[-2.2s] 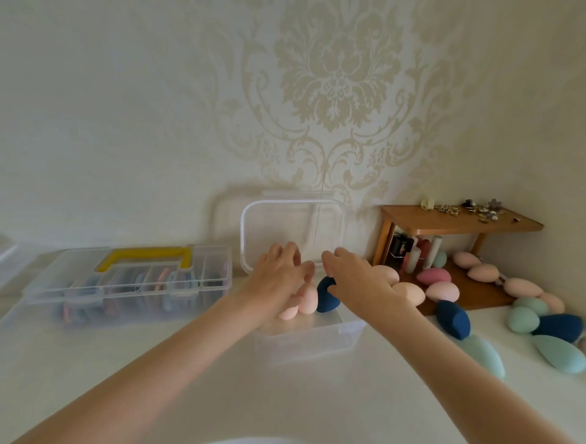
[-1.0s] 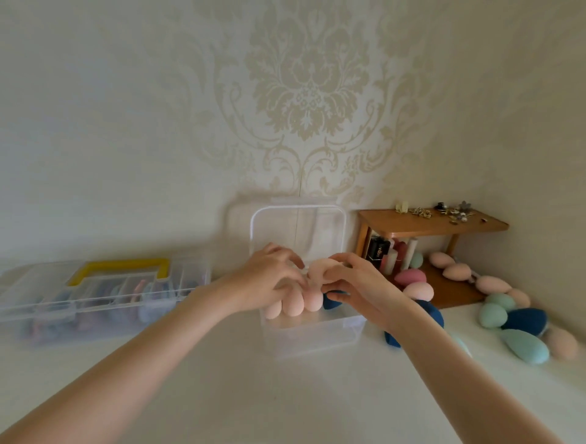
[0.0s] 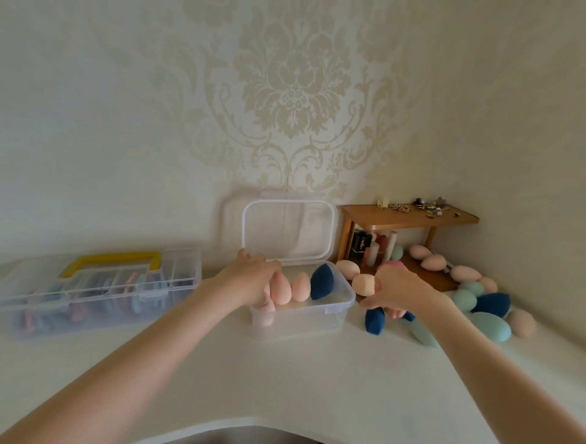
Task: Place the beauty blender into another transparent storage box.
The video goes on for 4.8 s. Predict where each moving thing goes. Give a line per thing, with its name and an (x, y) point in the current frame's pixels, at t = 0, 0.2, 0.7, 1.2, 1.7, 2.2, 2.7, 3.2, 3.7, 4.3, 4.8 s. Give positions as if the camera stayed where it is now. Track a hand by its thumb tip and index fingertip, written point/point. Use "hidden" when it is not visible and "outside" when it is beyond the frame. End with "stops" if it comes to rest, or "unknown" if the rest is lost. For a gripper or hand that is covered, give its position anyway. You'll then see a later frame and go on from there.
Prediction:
pale pink beauty blender: (265, 309) (266, 311) (265, 314) (264, 315) (265, 315) (264, 316) (256, 315) (254, 321) (254, 322) (265, 322) (265, 321)
navy beauty blender: (375, 320) (376, 290) (288, 300) (282, 305) (282, 304) (280, 303) hidden hidden hidden hidden hidden
peach beauty blender: (363, 285) (363, 285) (363, 285) (356, 273) (348, 262) (301, 297) (292, 294) (292, 299) (292, 298) (304, 301) (304, 297)
lavender beauty blender: hidden hidden hidden hidden hidden hidden hidden (341, 260) (315, 285) (327, 295) (327, 295)
pale pink beauty blender: (347, 269) (347, 269) (347, 269) (347, 269) (347, 269) (347, 269) (347, 269) (347, 269) (347, 269) (347, 269) (360, 261)
left hand: (268, 292)/(276, 271) (268, 291)/(277, 269) (268, 293)/(278, 269) (284, 294)/(271, 262) (277, 293)/(272, 265) (277, 293)/(271, 267) (294, 288)/(288, 267) (279, 292)/(293, 267) (295, 298)/(295, 263) (310, 304)/(324, 280) (309, 300)/(311, 274)
right hand: (363, 304)/(381, 300) (371, 290)/(373, 280) (285, 302)/(285, 292) (312, 268)/(304, 266) (345, 260)/(335, 240) (301, 294)/(290, 284) (323, 258)/(316, 260) (334, 258)/(337, 247) (313, 279)/(300, 271) (357, 248)/(347, 250) (349, 257)/(362, 246)

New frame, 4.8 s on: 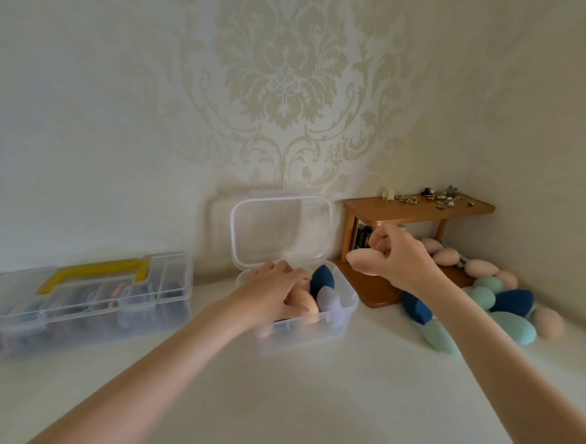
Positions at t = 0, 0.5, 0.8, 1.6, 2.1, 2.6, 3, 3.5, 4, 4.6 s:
pale pink beauty blender: (264, 330) (261, 326) (261, 322) (261, 311) (261, 311) hidden hidden hidden hidden hidden
peach beauty blender: (304, 305) (303, 309) (303, 309) (303, 309) (309, 320) (310, 315) (311, 314) (311, 312) (312, 310) (319, 328)
pale pink beauty blender: (364, 261) (275, 302) (271, 320) (270, 331) stops
navy beauty blender: (417, 308) (417, 308) (417, 308) (417, 308) (387, 266) (317, 298) (301, 310) (295, 325) (293, 323) (294, 329)
mint green beauty blender: (440, 336) (440, 336) (440, 336) (440, 336) (440, 336) (440, 336) (440, 336) (440, 336) (440, 336) (354, 285)
left hand: (310, 306)/(312, 277) (264, 313)/(260, 304) (257, 296)/(253, 294) (265, 280)/(268, 284) (302, 301)/(304, 299) (299, 293)/(294, 302) (280, 287)/(284, 291) (279, 297)/(277, 301) (304, 288)/(310, 299) (321, 317)/(327, 323)
right hand: (352, 258)/(366, 245) (265, 297)/(274, 304) (270, 317)/(255, 305) (325, 264)/(329, 271) (375, 262)/(383, 247) (307, 279)/(301, 283) (287, 304)/(299, 296) (286, 311)/(293, 298) (352, 270)/(357, 267) (345, 280)/(338, 264)

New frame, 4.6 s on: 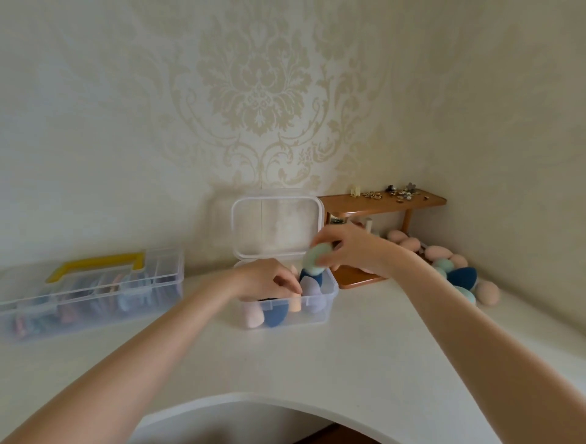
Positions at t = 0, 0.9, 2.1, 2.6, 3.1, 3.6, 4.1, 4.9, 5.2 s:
clear plastic box with hinged lid: (286, 303) (286, 303) (286, 303) (286, 303) (286, 303) (286, 303) (286, 303) (283, 287) (279, 291)
peach beauty blender: (294, 301) hidden hidden hidden hidden hidden hidden (286, 277) hidden
lavender beauty blender: (310, 289) (310, 289) hidden hidden hidden hidden (312, 275) (309, 276) hidden
mint green beauty blender: (317, 258) (299, 298) (294, 300) stops
light pink beauty blender: (368, 263) (368, 263) (317, 291) (313, 299) (313, 300) (316, 300) (316, 300) (316, 300) (314, 306)
left hand: (294, 291)/(300, 297) (291, 293)/(303, 289) (304, 284)/(300, 290) (297, 283)/(301, 293) (307, 291)/(307, 296) (301, 284)/(297, 286) (301, 284)/(297, 287) (252, 219)/(258, 203) (270, 303)/(259, 286)
right hand: (313, 259)/(308, 247) (305, 255)/(313, 258) (317, 282)/(309, 276) (306, 294)/(309, 288) (307, 276)/(307, 272) (309, 284)/(317, 285) (306, 289)/(304, 287) (306, 224)/(302, 216) (298, 306)/(301, 279)

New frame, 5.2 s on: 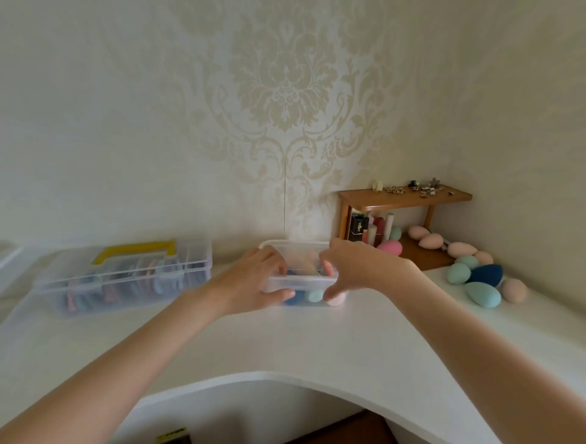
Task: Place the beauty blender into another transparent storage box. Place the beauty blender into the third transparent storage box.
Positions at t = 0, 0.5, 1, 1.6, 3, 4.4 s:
clear plastic box with hinged lid: (304, 279) (302, 273) (172, 231) (148, 237) (133, 245) (133, 245)
clear plastic box with hinged lid: (9, 261) (9, 261) (9, 261) outside (341, 292) (391, 309)
pale pink beauty blender: (276, 294) (273, 295) (195, 286) (68, 270) (89, 264) hidden
navy beauty blender: (295, 295) (290, 287) (140, 248) (106, 264) (121, 259) (121, 259)
mint green beauty blender: (315, 292) (312, 288) (168, 246) hidden (145, 254) (145, 254)
light pink beauty blender: (336, 297) (331, 294) hidden hidden (171, 251) (171, 251)
hot pink beauty blender: (390, 247) (390, 247) (390, 247) (390, 247) hidden (360, 268)
left hand: (295, 291)/(283, 275) (288, 276)/(280, 264) (129, 243)/(114, 230) outside (323, 250)/(332, 227) (373, 273)/(354, 239)
right hand: (321, 296)/(324, 270) (321, 279)/(318, 258) (176, 235)/(182, 210) (114, 250)/(111, 228) (382, 280)/(388, 275) (357, 270)/(370, 265)

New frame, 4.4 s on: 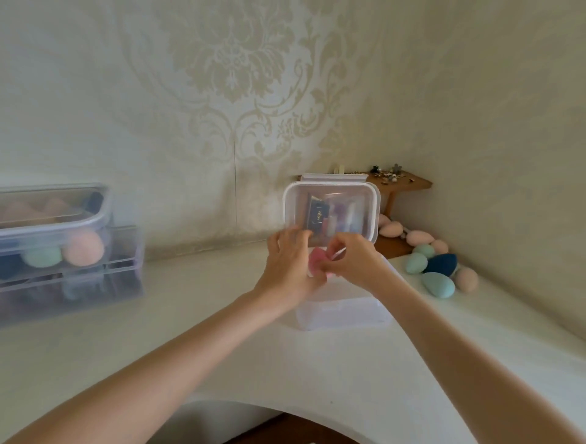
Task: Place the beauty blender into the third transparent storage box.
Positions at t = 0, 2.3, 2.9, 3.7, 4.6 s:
hot pink beauty blender: (318, 262) hidden (325, 285) (348, 275) (348, 275)
mint green beauty blender: (438, 285) (332, 282) (332, 280) (340, 286) (358, 279)
mint green beauty blender: (416, 264) (413, 247) (354, 280) (357, 276) hidden
mint green beauty blender: (424, 251) (424, 251) (424, 251) (406, 261) (375, 272)
left hand: (330, 268)/(312, 229) (330, 275)/(328, 243) (324, 266)/(319, 244) (359, 280)/(352, 246) (381, 283)/(370, 250)
right hand: (314, 264)/(328, 258) (418, 249)/(415, 233) (355, 280)/(356, 275) (409, 250)/(404, 246) (373, 268)/(375, 259)

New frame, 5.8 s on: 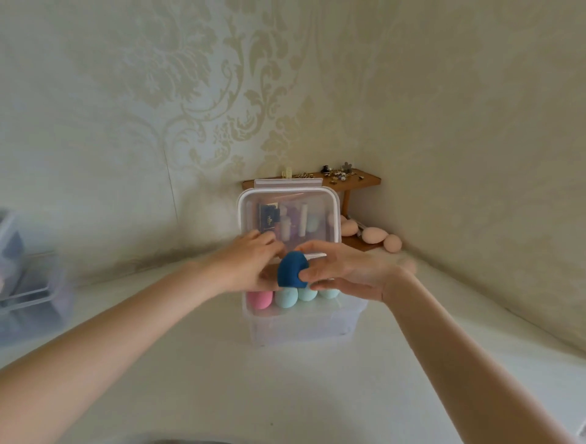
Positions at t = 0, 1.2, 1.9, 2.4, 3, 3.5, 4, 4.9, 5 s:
clear plastic box with hinged lid: (304, 314) (304, 314) (304, 314) (304, 314) (304, 314) (304, 314) (293, 313) stops
navy beauty blender: (293, 270) (261, 314) (261, 313) (255, 310) stops
beige pink beauty blender: (407, 265) (345, 227) (278, 285) (283, 302) (287, 305) (286, 304) (274, 305) stops
pale pink beauty blender: (348, 227) (348, 227) (348, 227) (348, 227) (333, 258) (315, 293) (300, 300) stops
left hand: (293, 285)/(287, 259) (271, 302)/(280, 270) (272, 303)/(278, 272) (295, 303)/(279, 271) (290, 302)/(282, 268) (289, 302)/(282, 268) (301, 300)/(291, 258) (295, 300)/(287, 258) (294, 299)/(288, 258)
right hand: (297, 281)/(288, 260) (346, 228)/(340, 236) (282, 298)/(289, 294) (286, 306)/(290, 307) (338, 232)/(335, 223) (314, 298)/(313, 284) (302, 298)/(301, 296) (309, 229)/(310, 233) (310, 228)/(311, 229)

